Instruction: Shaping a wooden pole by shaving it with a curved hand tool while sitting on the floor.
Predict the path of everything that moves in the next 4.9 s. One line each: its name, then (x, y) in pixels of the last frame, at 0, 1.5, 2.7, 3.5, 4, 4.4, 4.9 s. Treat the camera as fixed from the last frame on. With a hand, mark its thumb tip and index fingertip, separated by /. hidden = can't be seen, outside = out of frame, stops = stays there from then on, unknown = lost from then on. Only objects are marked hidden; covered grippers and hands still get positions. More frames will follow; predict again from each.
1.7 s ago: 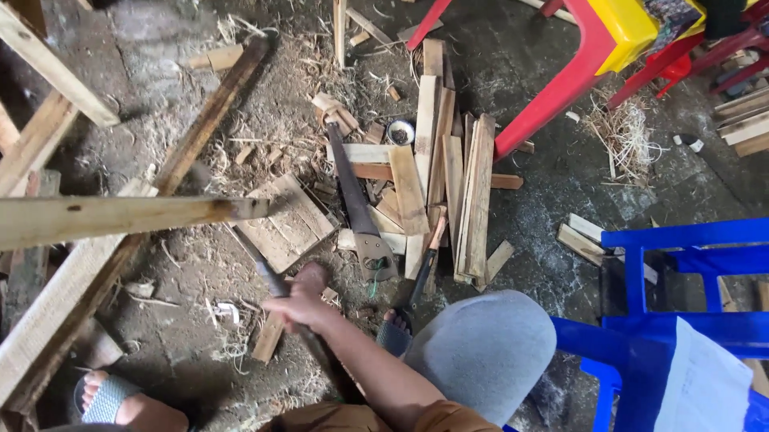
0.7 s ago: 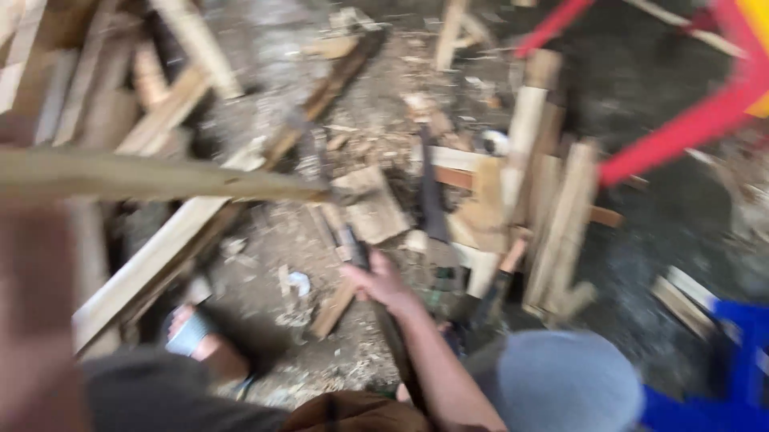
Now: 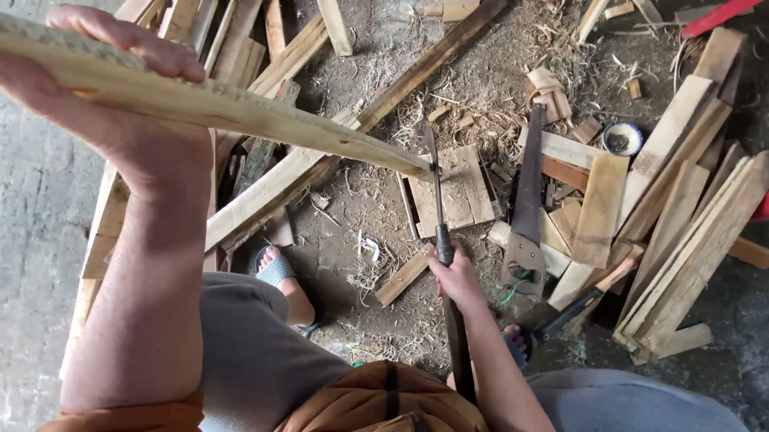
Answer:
long pale wooden plank: (222, 108) (230, 118) (201, 112) (232, 68) (179, 40) (186, 43) (184, 43)
left hand: (8, 93)/(117, 47) (26, 89)/(74, 33) (17, 83)/(92, 31) (99, 31)/outside (118, 27)/outside (120, 30)/outside (96, 19)/outside
right hand: (427, 259)/(434, 250) (434, 250)/(442, 251) (429, 245)/(436, 236) (423, 253)/(430, 243) (428, 251)/(435, 236) (435, 254)/(443, 243) (440, 253)/(447, 240)

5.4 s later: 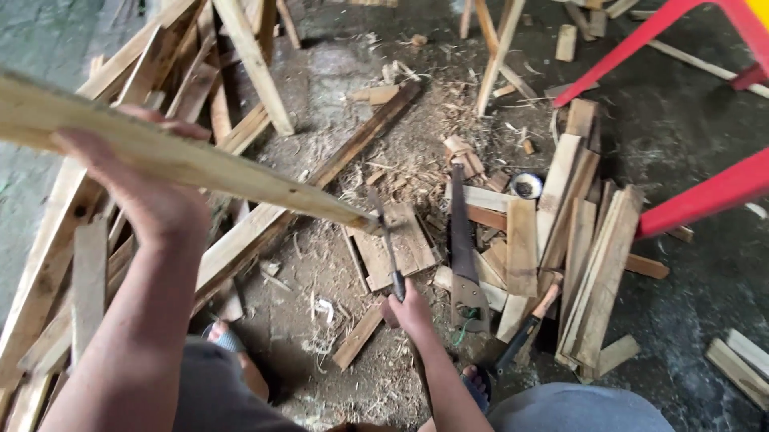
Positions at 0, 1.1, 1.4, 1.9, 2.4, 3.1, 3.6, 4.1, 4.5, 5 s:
long pale wooden plank: (198, 164) (169, 155) (150, 154) (181, 170) (174, 175) (182, 181) (178, 182) (168, 181) (165, 181) (111, 183)
long-handled curved billhook: (399, 286) (396, 288) (397, 282) (386, 288) (362, 300) (384, 292) (389, 292) (384, 290) (382, 287) (375, 288)
left hand: (72, 150)/(135, 118) (69, 146)/(81, 116) (83, 156)/(92, 114) (22, 178)/(114, 152) (41, 184)/(131, 158) (38, 187)/(127, 164) (32, 185)/(111, 166) (38, 181)/(114, 164) (51, 171)/(102, 155) (42, 182)/(89, 171)
right hand: (391, 298)/(397, 289) (385, 299)/(391, 296) (387, 294)/(396, 284) (380, 303)/(386, 295) (359, 309)/(368, 291) (379, 305)/(383, 298) (382, 308)/(372, 299) (375, 303)/(367, 294) (377, 301)/(363, 295) (374, 299)/(358, 294)

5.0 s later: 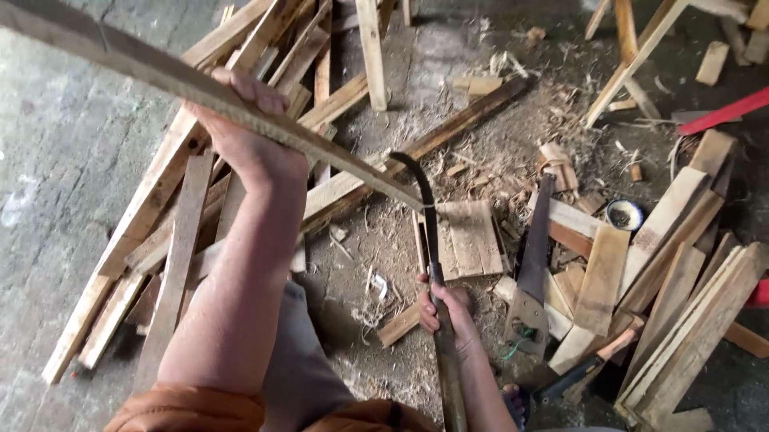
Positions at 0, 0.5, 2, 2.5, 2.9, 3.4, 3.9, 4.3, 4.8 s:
long pale wooden plank: (240, 112) (227, 109) (333, 138) (309, 126) (287, 120) (287, 120) (285, 119) (286, 125) (292, 117)
left hand: (190, 97)/(225, 96) (198, 96)/(245, 106) (214, 89)/(261, 93) (216, 80)/(252, 85) (217, 76)/(242, 81) (210, 85)/(248, 92) (205, 89)/(249, 101) (208, 90)/(248, 101) (214, 80)/(251, 92)
right hand: (432, 286)/(417, 276) (431, 284)/(418, 276) (435, 292)/(441, 289) (424, 291)/(434, 283) (432, 291)/(441, 284) (428, 290)/(439, 279) (427, 287)/(439, 272) (428, 287)/(439, 276) (427, 285)/(438, 278)

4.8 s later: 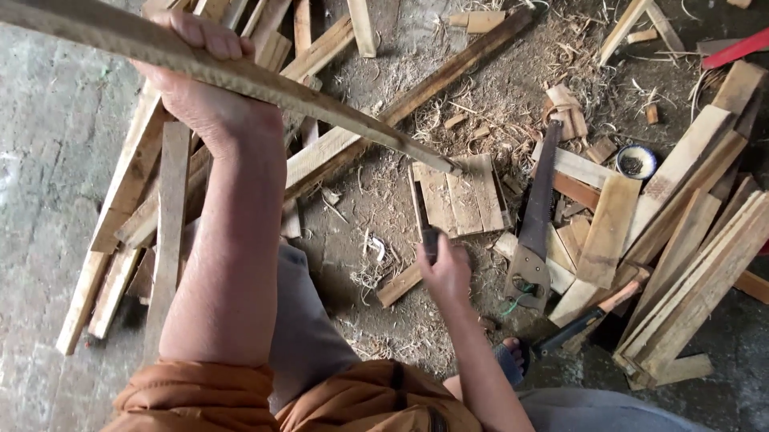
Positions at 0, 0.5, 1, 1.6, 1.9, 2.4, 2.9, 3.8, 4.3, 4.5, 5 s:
long pale wooden plank: (240, 78) (241, 85) (245, 87) (249, 86) (250, 84) (252, 85) (253, 84) (255, 86) (254, 84) (252, 91) (253, 92)
left hand: (138, 41)/(184, 52) (149, 44)/(189, 57) (152, 37)/(188, 53) (138, 39)/(185, 51) (145, 37)/(188, 53) (149, 30)/(187, 47) (132, 40)/(182, 51) (139, 39)/(186, 54) (138, 37)/(184, 54) (137, 34)/(173, 50) (132, 28)/(171, 49)

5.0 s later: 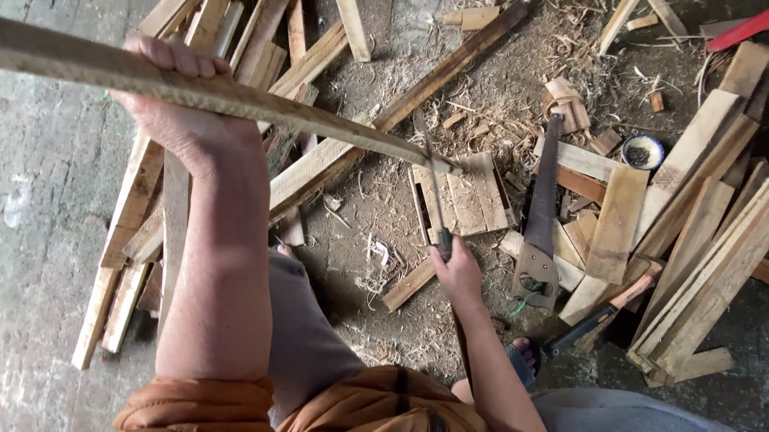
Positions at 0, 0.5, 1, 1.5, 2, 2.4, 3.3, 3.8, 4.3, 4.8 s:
long-handled curved billhook: (445, 244) (438, 243) (435, 241) (427, 240) (438, 235) (436, 237) (443, 238) (433, 234) stops

